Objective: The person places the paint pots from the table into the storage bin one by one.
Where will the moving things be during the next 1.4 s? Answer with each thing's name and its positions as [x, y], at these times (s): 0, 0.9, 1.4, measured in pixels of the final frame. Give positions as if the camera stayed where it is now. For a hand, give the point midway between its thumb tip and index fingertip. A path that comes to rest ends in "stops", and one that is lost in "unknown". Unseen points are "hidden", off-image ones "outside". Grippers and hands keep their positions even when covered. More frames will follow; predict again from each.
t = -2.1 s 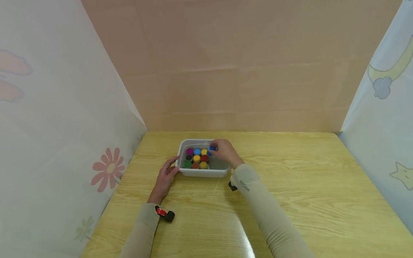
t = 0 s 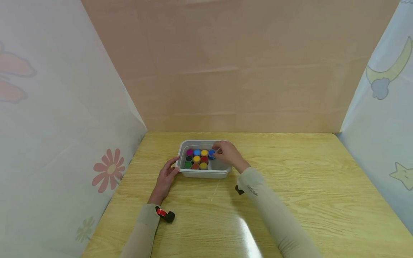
right hand: [215, 153] [228, 158] [230, 158]

